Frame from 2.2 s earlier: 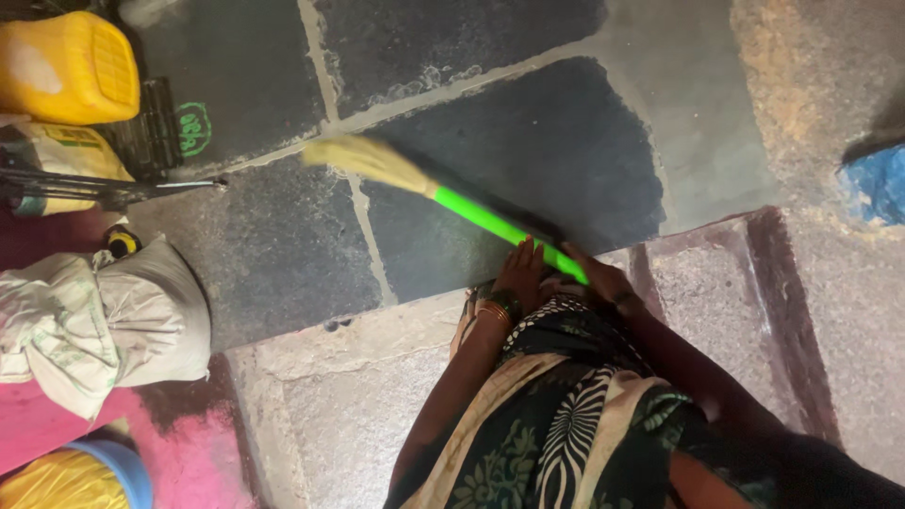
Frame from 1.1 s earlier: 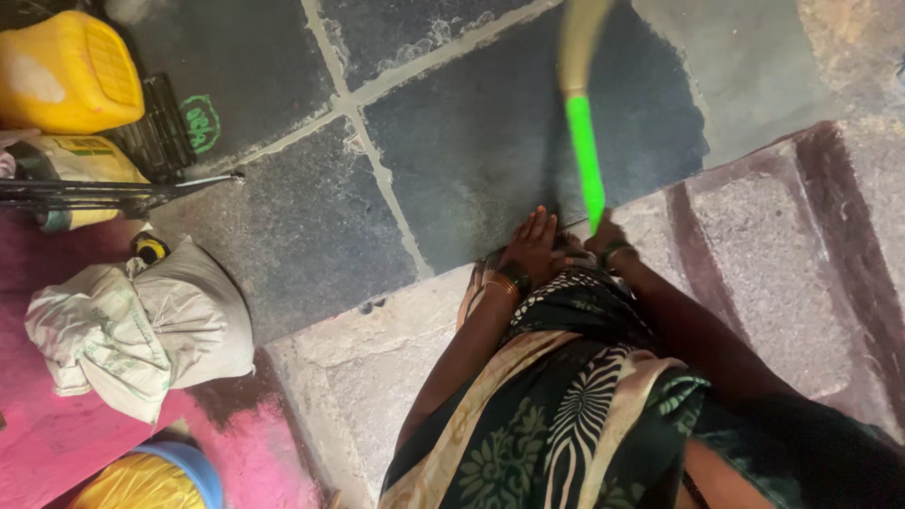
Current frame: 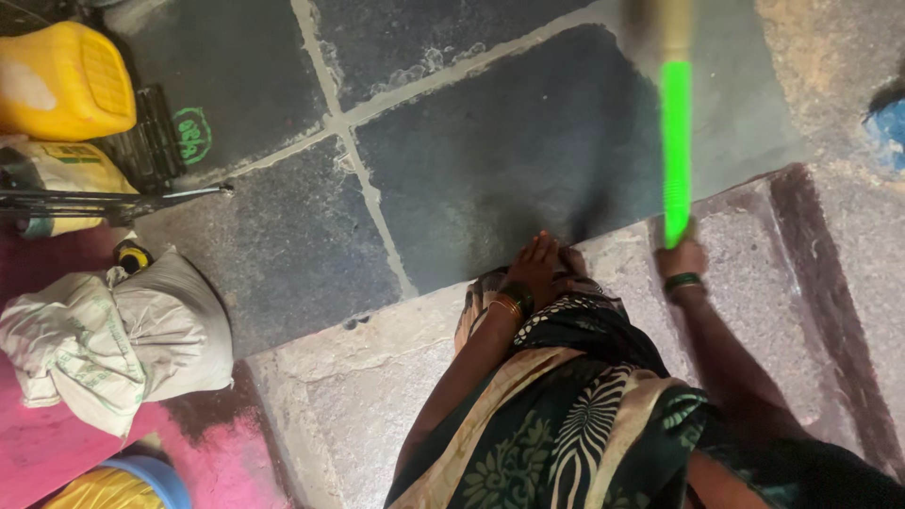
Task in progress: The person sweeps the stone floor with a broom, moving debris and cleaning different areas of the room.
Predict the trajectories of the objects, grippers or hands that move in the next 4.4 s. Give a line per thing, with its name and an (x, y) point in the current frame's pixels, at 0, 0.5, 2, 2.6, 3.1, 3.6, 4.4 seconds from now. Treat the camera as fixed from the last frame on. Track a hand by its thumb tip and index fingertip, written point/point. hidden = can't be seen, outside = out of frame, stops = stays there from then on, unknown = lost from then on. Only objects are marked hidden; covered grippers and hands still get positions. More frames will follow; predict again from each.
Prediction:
grass broom with green handle: (676, 79) (849, 80) (486, 134) (466, 11) (275, 180) (348, 296) (330, 334)
left hand: (575, 282)/(554, 237) (581, 269)/(551, 231) (564, 254)/(525, 234) (530, 285)/(495, 270) (514, 284)/(481, 272) (501, 283)/(466, 272) (494, 290)/(460, 279)
right hand: (662, 248)/(699, 208) (769, 135)/(770, 130) (635, 203)/(610, 169) (483, 93)/(479, 46) (388, 155)/(364, 145) (464, 244)/(430, 239) (414, 265)/(384, 271)

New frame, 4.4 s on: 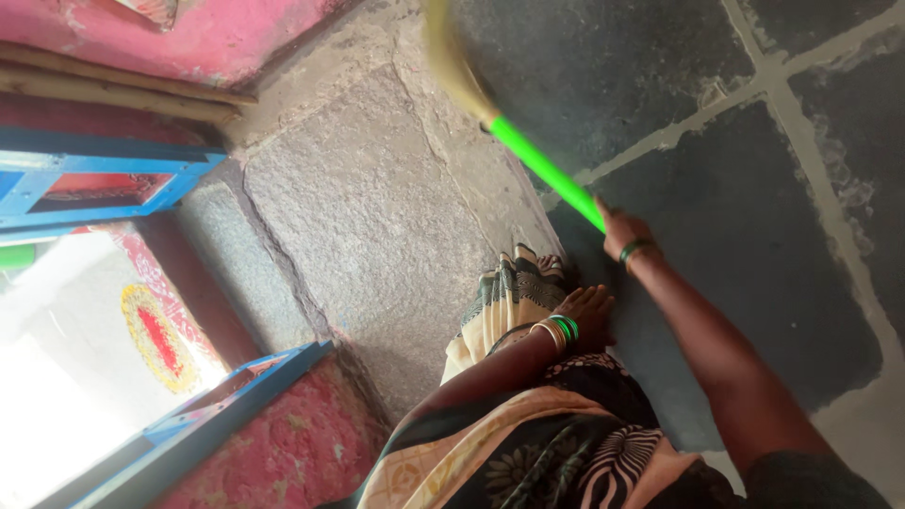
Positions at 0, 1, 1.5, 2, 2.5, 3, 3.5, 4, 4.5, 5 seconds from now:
grass broom with green handle: (509, 136) (526, 241) (549, 352) outside (666, 412) (627, 285) (677, 503) outside (592, 334) outside
left hand: (611, 342)/(610, 296) (592, 399)/(612, 360) (545, 485)/(574, 454) (525, 506)/(556, 482) (534, 475)/(564, 453) (528, 435)/(559, 414) (524, 425)/(554, 412) (513, 413)/(545, 403) (545, 439)/(580, 429) (549, 475)/(578, 459)
right hand: (613, 233)/(600, 195) (574, 385)/(604, 363) (524, 479)/(551, 483) outside (529, 477)/(554, 478) (564, 378)/(578, 368) (588, 450)/(586, 456) (510, 461)/(517, 480) (516, 443)/(543, 431) outside

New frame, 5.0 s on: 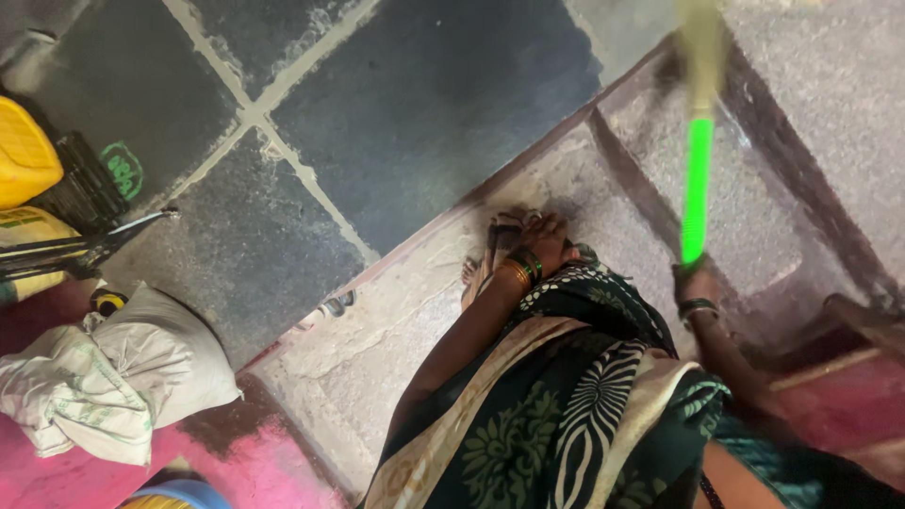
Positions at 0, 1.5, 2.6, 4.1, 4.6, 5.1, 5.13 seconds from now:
grass broom with green handle: (700, 134) (442, 299) (574, 110) (498, 191) (660, 62) (460, 268) (461, 281)
left hand: (576, 252)/(564, 219) (567, 259)/(548, 237) (554, 308)/(527, 284) (536, 315)/(508, 294) (522, 277)/(492, 259) (517, 269)/(489, 253) (516, 268)/(489, 252)
right hand: (669, 260)/(697, 248) (556, 265)/(556, 254) (631, 238)/(650, 215) (636, 242)/(634, 225) (643, 153)/(647, 139) (549, 234)/(543, 231) (543, 237)/(538, 234)

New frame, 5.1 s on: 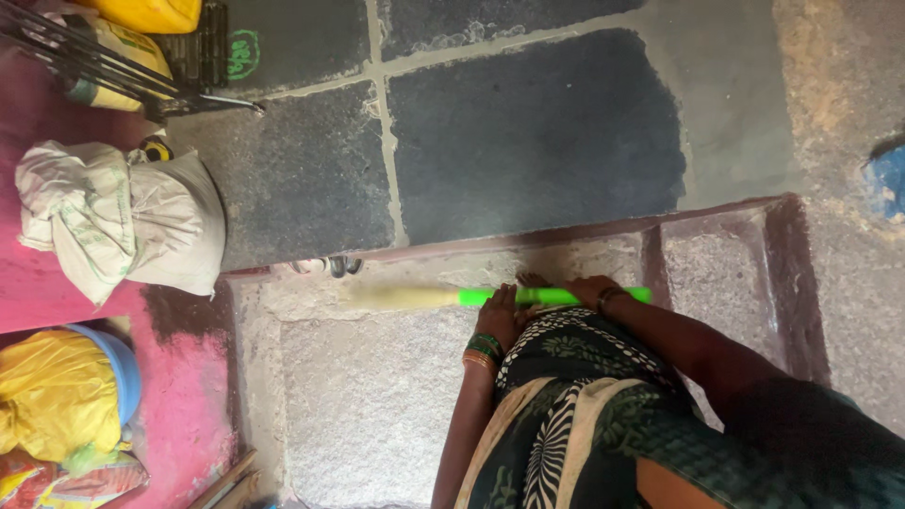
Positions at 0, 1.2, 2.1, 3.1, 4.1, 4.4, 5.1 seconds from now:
grass broom with green handle: (472, 297) (717, 83) (436, 316) (391, 206) (311, 216) (294, 302) (338, 297)
left hand: (529, 310)/(512, 284) (521, 288)/(500, 268) (520, 266)/(491, 251) (480, 315)/(455, 308) (370, 329)/(356, 332) (348, 300)/(331, 307) (350, 304)/(344, 324)
right hand: (565, 298)/(560, 293) (644, 173)/(649, 169) (551, 252)/(535, 249) (482, 249)/(469, 226) (388, 244)/(382, 230) (373, 234)/(350, 237) (370, 245)/(355, 247)

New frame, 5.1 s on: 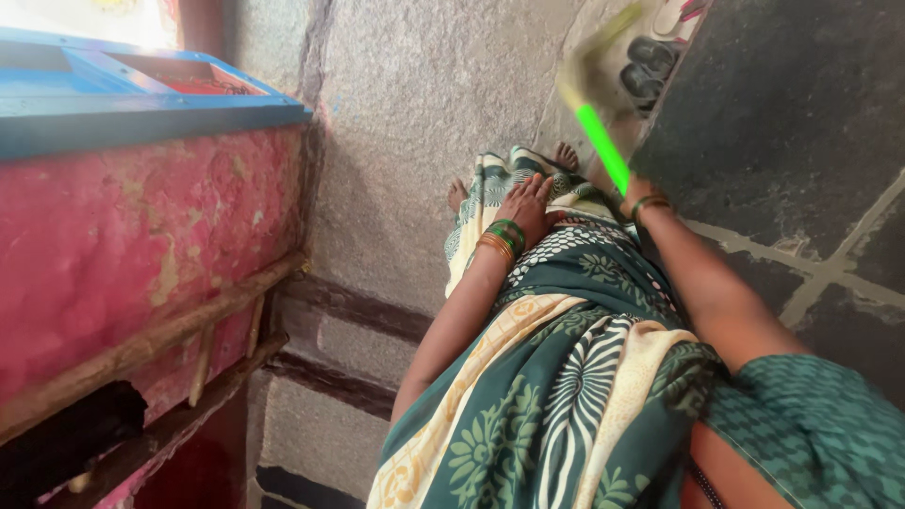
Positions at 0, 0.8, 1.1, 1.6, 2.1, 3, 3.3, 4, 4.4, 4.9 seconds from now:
grass broom with green handle: (590, 119) (586, 112) (631, 67) (621, 46) (629, 15) (569, 29) outside outside outside outside
left hand: (565, 211)/(549, 174) (594, 203)/(581, 162) (604, 195)/(593, 156) (609, 140)/(607, 98) (586, 99)/(581, 58) (571, 63)/(559, 27) (577, 58)/(565, 20) outside outside outside
right hand: (623, 207)/(634, 175) (632, 211)/(642, 193) (658, 216)/(670, 194) (665, 188)/(673, 171) (663, 132)/(674, 114) (674, 154)/(667, 125) (701, 107)/(720, 81) (725, 29)/(730, 8) outside (761, 18)/(771, 13)

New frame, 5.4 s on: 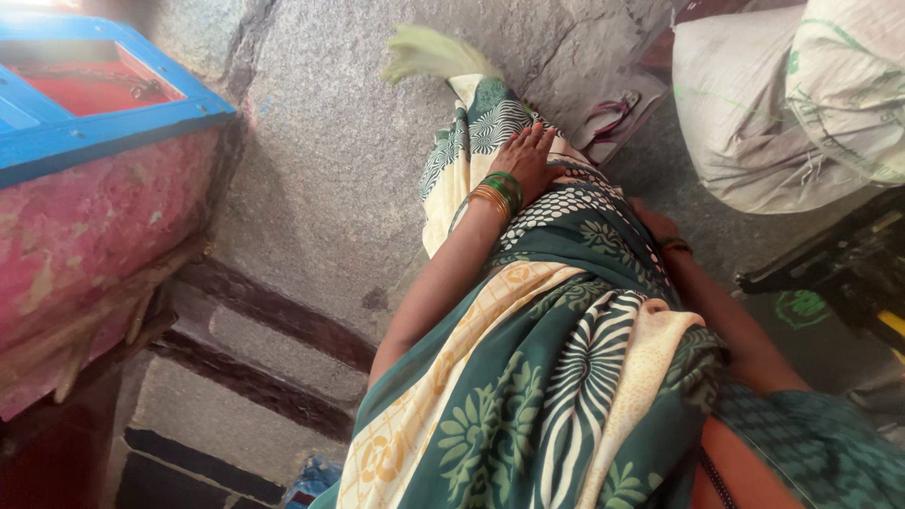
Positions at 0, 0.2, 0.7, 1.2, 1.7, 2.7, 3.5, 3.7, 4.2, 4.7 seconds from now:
grass broom with green handle: (460, 59) (583, 65) (526, 78) outside (474, 39) (415, 16) outside outside outside outside
left hand: (563, 169)/(549, 128) (565, 167)/(549, 126) (551, 147)/(535, 107) (540, 127)/(523, 87) (510, 110)/(491, 74) (439, 27)/outside outside outside outside outside
right hand: (624, 216)/(626, 203) (636, 207)/(648, 185) (588, 149)/(594, 140) (621, 136)/(626, 92) (558, 122)/(554, 107) (531, 64)/(522, 34) outside outside outside outside

